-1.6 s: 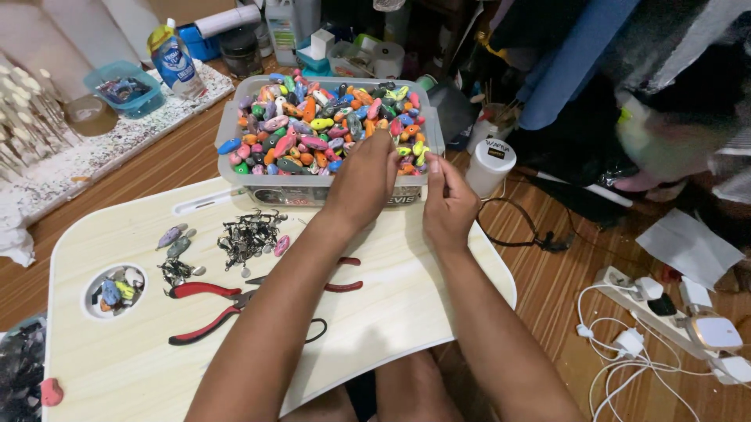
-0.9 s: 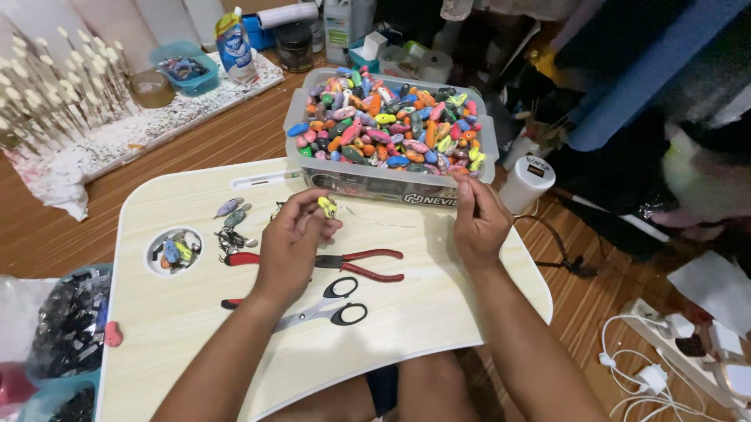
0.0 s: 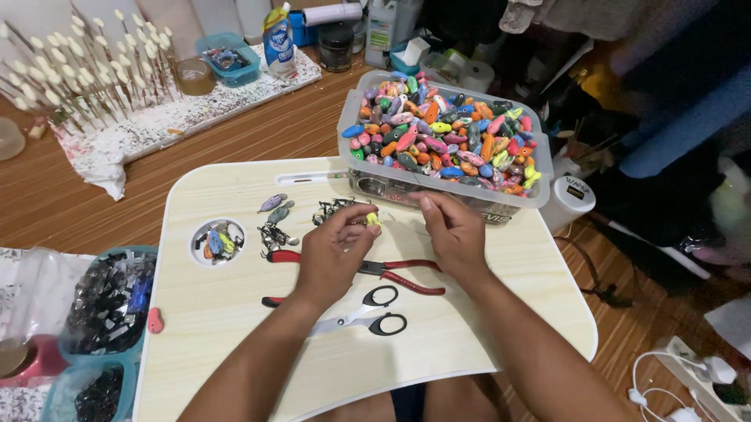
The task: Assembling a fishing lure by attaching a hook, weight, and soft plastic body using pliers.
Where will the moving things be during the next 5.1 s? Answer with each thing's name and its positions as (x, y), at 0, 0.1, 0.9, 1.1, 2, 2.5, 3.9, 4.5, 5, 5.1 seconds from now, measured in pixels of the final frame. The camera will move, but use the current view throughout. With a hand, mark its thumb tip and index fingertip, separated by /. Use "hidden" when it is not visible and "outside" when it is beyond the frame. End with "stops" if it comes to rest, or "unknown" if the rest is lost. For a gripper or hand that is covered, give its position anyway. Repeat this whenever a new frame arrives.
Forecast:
yellow soft lure body: (372, 219) (372, 225) (410, 202) (457, 171) (498, 163) (508, 167) stops
left hand: (376, 231)/(372, 210) (374, 232)/(372, 215) (378, 231)/(376, 218) (379, 232)/(379, 220) (380, 234)/(379, 222) (379, 234)/(381, 222) (370, 228)/(371, 213) (372, 228)/(370, 213) (363, 195)/(361, 177) (383, 174)/(381, 155)
right hand: (424, 202)/(410, 196) (425, 206)/(412, 200) (413, 216)/(420, 197) (455, 184)/(467, 167) (488, 171)/(500, 154) (437, 196)/(444, 178) (441, 196)/(430, 198) (442, 190)/(431, 194) stops

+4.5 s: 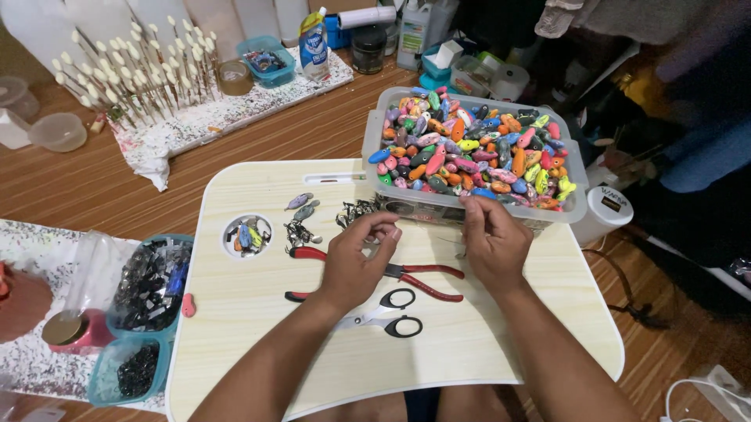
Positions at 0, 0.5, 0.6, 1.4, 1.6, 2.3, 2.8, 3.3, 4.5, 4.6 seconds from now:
pale pink and white soft lure body: hidden hidden hidden (412, 166) (396, 209) (394, 216) (390, 216) (383, 220) (372, 214) (378, 221)
fishing hook with wire leader: (461, 254) hidden hidden hidden hidden (426, 236) (420, 248) (423, 251) (390, 233) (394, 238)
left hand: (398, 234)/(397, 219) (391, 201)/(391, 183) (411, 181)/(411, 162) (410, 174)/(424, 151) (398, 224)/(399, 195) (396, 239)/(392, 199) (399, 237)/(391, 203) (380, 216)/(384, 198) (352, 210)/(374, 192) (360, 216)/(381, 198)
right hand: (470, 200)/(459, 203) (468, 198)/(456, 198) (468, 198)/(455, 199) (469, 201)/(455, 201) (457, 203)/(445, 203) (429, 199)/(415, 197) (431, 210)/(417, 205) (417, 220)/(412, 209) (393, 243)/(394, 231) (394, 243)/(394, 232)

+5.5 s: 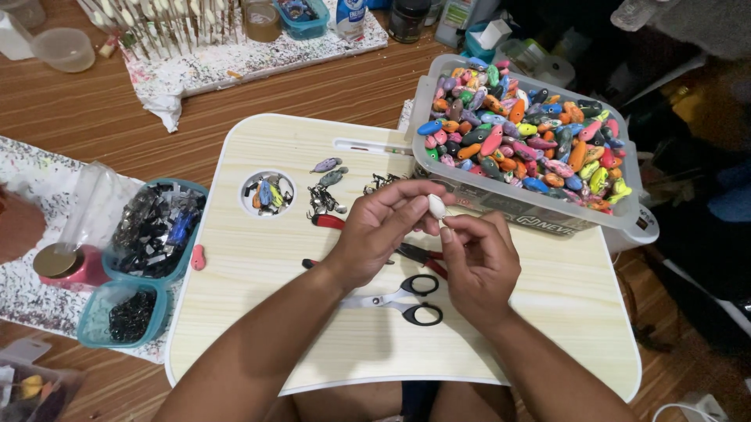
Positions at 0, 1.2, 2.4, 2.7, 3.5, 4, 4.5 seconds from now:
pale pink and white soft lure body: (437, 206) (436, 206) (439, 215) (443, 224) (434, 207) (437, 214) (421, 187)
fishing hook with wire leader: (442, 225) (442, 226) (445, 238) (442, 235) (435, 225) (431, 220) (427, 214)
left hand: (420, 201)/(442, 185) (422, 199)/(441, 186) (423, 209)/(440, 197) (430, 219)/(441, 210) (432, 209)/(438, 190) (448, 228)/(437, 200) (427, 197)/(420, 176)
right hand: (445, 228)/(446, 216) (448, 228)/(447, 219) (452, 229)/(449, 225) (444, 232)/(440, 227) (435, 230)/(437, 223) (433, 232)/(437, 229) (433, 225)/(436, 221)

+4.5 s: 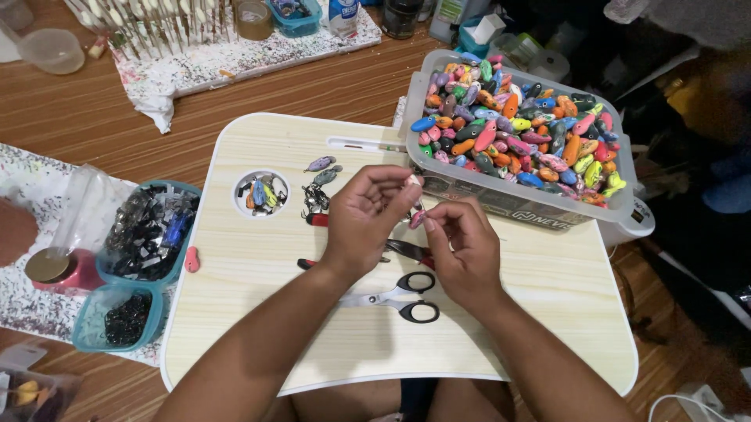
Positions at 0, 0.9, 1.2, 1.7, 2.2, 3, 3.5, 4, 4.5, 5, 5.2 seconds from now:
pale pink and white soft lure body: (414, 184) (432, 215) (425, 212) (425, 215) (419, 213) (419, 222) (421, 225) stops
fishing hook with wire leader: (420, 211) (415, 222) (408, 226) (403, 226) (395, 216) (396, 222) (402, 230) (400, 231) (396, 241) stops
left hand: (420, 194)/(413, 173) (434, 218)/(440, 205) (430, 218)/(435, 195) (430, 219)/(436, 207) (424, 224)/(428, 210) (419, 232)/(424, 219) (422, 234)/(426, 226) (424, 230)/(427, 224) (426, 231)/(429, 230) (424, 230)/(424, 228) (426, 227)/(429, 225)
right hand: (426, 222)/(429, 217) (532, 197)/(536, 196) (443, 213)/(442, 191) (445, 215)/(442, 213) (450, 215)/(445, 212) (461, 221)/(452, 229) (451, 231)/(449, 229) (452, 232)/(451, 230) (454, 232)/(451, 229) (459, 235)/(456, 231) (452, 236)/(449, 228)

